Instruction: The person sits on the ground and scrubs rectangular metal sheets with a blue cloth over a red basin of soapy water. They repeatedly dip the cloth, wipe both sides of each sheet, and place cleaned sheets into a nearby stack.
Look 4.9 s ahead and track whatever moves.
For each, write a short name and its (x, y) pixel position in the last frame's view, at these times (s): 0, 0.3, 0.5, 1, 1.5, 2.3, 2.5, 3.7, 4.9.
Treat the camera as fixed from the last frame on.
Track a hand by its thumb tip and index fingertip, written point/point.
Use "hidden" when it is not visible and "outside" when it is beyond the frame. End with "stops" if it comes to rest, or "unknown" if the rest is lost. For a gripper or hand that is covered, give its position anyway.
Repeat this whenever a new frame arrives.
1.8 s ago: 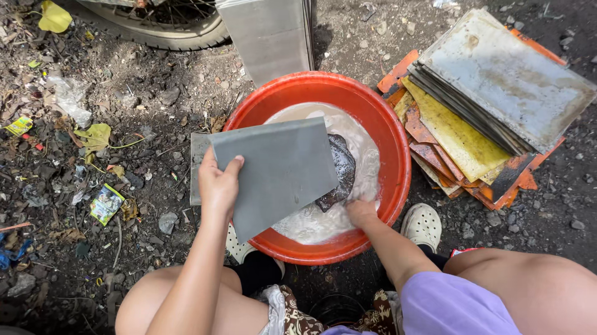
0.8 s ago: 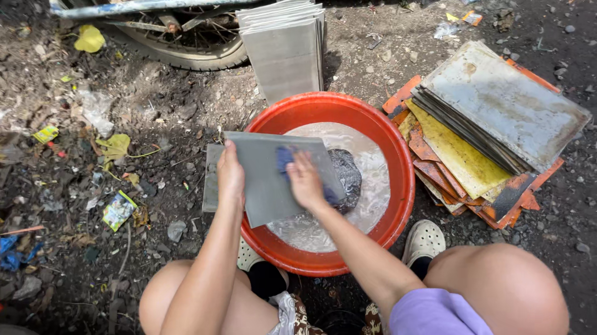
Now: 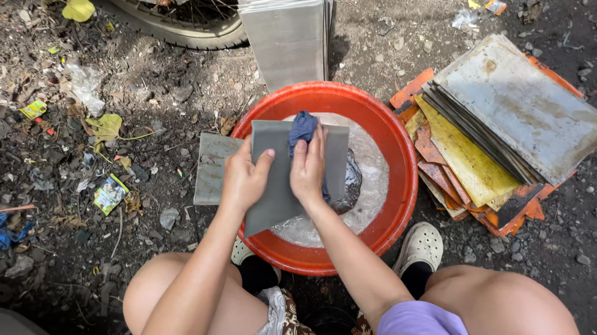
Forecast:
grey metal sheet: (291, 172) (290, 179) (281, 176) (270, 179) (276, 175) (283, 148) (301, 140) (312, 145) (286, 158)
blue cloth: (304, 138) (345, 136) (335, 165) (303, 202) (351, 198) (348, 207) (359, 184) (305, 121) (330, 110)
left hand: (271, 152)/(266, 139) (270, 162)/(268, 145) (251, 155)/(247, 142) (228, 160)/(224, 151) (243, 182)/(225, 145) (259, 153)/(254, 131) (280, 147)/(286, 114) (281, 154)/(296, 122) (269, 168)/(258, 151)
right hand: (304, 142)/(317, 125) (347, 131)/(357, 124) (332, 163)/(345, 155) (307, 209)/(308, 191) (379, 187)/(383, 183) (359, 206)/(354, 198) (368, 186)/(362, 164) (291, 137)/(321, 103) (325, 116)/(344, 105)

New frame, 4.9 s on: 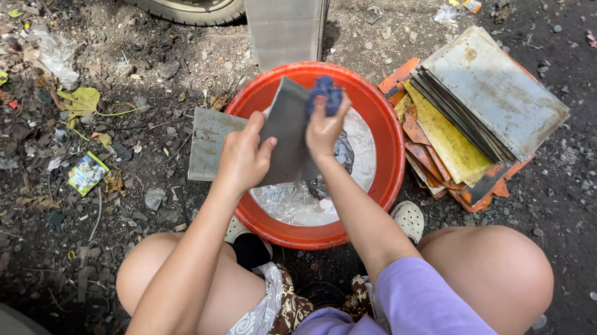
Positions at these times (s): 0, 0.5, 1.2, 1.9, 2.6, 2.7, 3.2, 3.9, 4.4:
grey metal sheet: (287, 135) (295, 72) outside (328, 25) stops
grey metal sheet: (216, 146) (216, 146) (216, 146) (223, 135) (224, 104) (233, 109) (327, 148) (334, 150) (311, 131)
blue cloth: (326, 96) (362, 136) (359, 143) (357, 146) (347, 205) (348, 209) (313, 150) (312, 174) (375, 137)
left hand: (272, 143)/(264, 125) (252, 79)/(245, 59) outside (189, 119)/(173, 114) (188, 104)/(180, 103) (190, 106)/(181, 106) (276, 135)/(270, 139) (269, 159)/(259, 156) (251, 141)/(250, 139)
right hand: (322, 101)/(338, 93) (358, 132)/(370, 132) (357, 137)/(366, 136) (353, 148)/(364, 141) (344, 211)/(338, 197) (345, 212)/(337, 201) (320, 150)/(310, 123) (311, 175)/(315, 165) (382, 131)/(386, 128)

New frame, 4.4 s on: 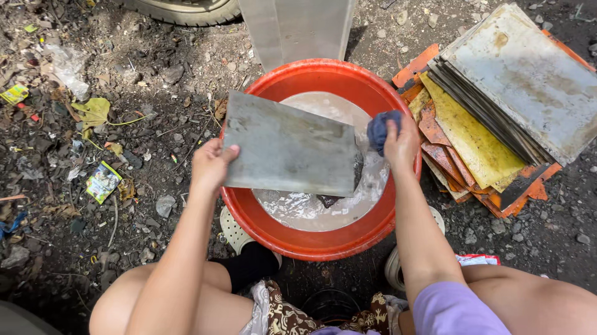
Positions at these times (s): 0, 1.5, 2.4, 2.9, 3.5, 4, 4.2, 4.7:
grey metal sheet: (289, 147) (273, 162) (280, 165) (281, 157) (278, 159) (270, 151) stops
blue cloth: (382, 130) (320, 194) (248, 188) (262, 151) (271, 136) (334, 134) (297, 151) (329, 148)
left hand: (235, 151)/(235, 147) (243, 149)/(233, 137) (242, 162)/(215, 142) (239, 163)/(212, 139) (243, 154)/(214, 119) (239, 149)/(209, 117) (238, 144)/(212, 111) (241, 148)/(217, 113)
right hand: (391, 123)/(396, 119) (339, 174)/(327, 164) (261, 190)/(251, 175) (258, 186)/(260, 155) (260, 152)/(262, 128) (336, 136)/(342, 122) (296, 152)/(303, 132) (321, 150)/(323, 131)

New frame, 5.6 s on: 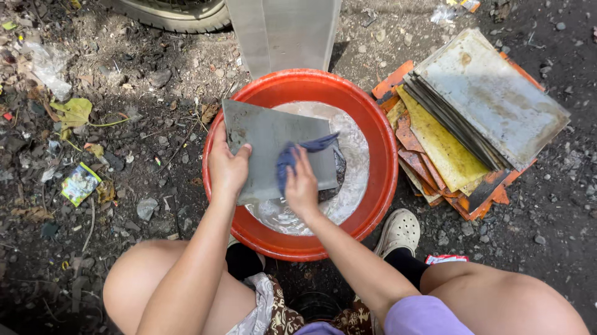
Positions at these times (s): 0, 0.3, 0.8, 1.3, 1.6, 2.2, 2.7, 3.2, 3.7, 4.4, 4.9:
grey metal sheet: (275, 152) (270, 147) (272, 148) (274, 160) (270, 151) (269, 147) (289, 151) (286, 152) (282, 153) (288, 149) (318, 145)
blue cloth: (294, 160) (297, 152) (280, 130) (347, 137) (360, 159) (315, 160) (271, 120) (278, 132) (337, 142) (345, 160) (353, 174)
left hand: (251, 143)/(232, 113) (244, 143)/(227, 113) (243, 146)/(220, 116) (237, 159)/(223, 136) (234, 156)/(217, 134) (240, 128)/(233, 115) (245, 148)/(243, 142) (250, 146)/(236, 139) (255, 156)/(235, 147) (259, 149)/(247, 140) (285, 147)/(296, 141)
right hand: (291, 165)/(295, 145) (298, 158)/(298, 137) (276, 136)/(275, 115) (347, 127)/(350, 117) (347, 186)/(347, 162) (323, 169)/(311, 138) (261, 147)/(256, 124) (274, 152)/(271, 134) (334, 151)/(338, 138) (349, 178)/(344, 169) (345, 196)/(345, 188)

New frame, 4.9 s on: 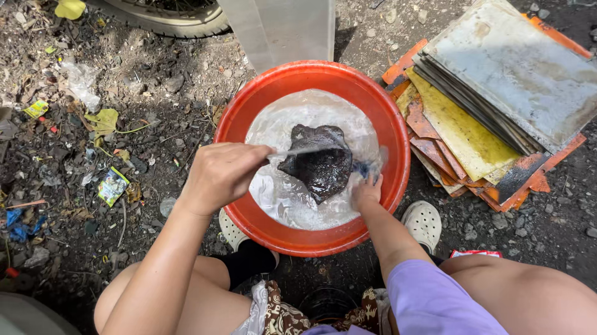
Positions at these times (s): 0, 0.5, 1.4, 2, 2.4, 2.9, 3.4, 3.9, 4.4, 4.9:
grey metal sheet: (294, 153) (293, 168) (265, 162) (263, 160) (253, 161) (254, 155) (257, 164) (256, 159) (260, 152) (277, 155)
blue cloth: (366, 171) (352, 211) (253, 163) (249, 139) (311, 130) (320, 136) (326, 175) (293, 133) (259, 160) (296, 103)
left hand: (260, 157)/(269, 151) (253, 170)/(266, 174) (223, 154)/(220, 146) (227, 164)/(212, 148) (228, 163)/(216, 146) (220, 158)/(209, 146) (219, 162)/(209, 145) (227, 161)/(216, 141) (223, 157)/(217, 142) (251, 165)/(247, 140)
right hand: (357, 195)/(358, 186) (353, 216)/(352, 207) (243, 182)/(244, 167) (247, 152)/(245, 136) (302, 128)/(305, 121) (307, 139)/(313, 131) (316, 181)/(319, 173) (288, 139)/(289, 129) (256, 179)/(259, 168) (283, 133)/(289, 97)

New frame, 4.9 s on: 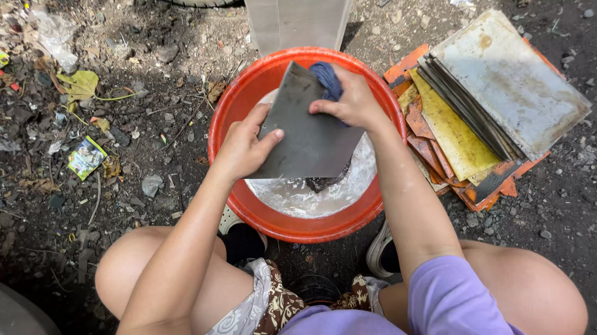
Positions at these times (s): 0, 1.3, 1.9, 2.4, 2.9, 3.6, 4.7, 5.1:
grey metal sheet: (303, 130) (301, 107) (273, 145) (263, 145) (264, 146) (263, 143) (261, 147) (260, 147)
blue cloth: (326, 80) (348, 142) (327, 145) (302, 149) (308, 107) (286, 126) (314, 105) (274, 106)
left hand: (278, 137)/(275, 112) (262, 116)/(254, 113) (236, 121)/(233, 117) (242, 131)/(228, 111) (236, 137)/(222, 120) (232, 132)/(219, 119) (234, 137)/(219, 124) (232, 136)/(217, 124)
right hand: (310, 109)/(318, 73) (356, 114)/(346, 117) (355, 187)/(354, 182) (305, 155)/(299, 143) (307, 118)/(310, 117) (283, 136)/(288, 134) (311, 111)/(314, 96) (264, 110)/(265, 93)

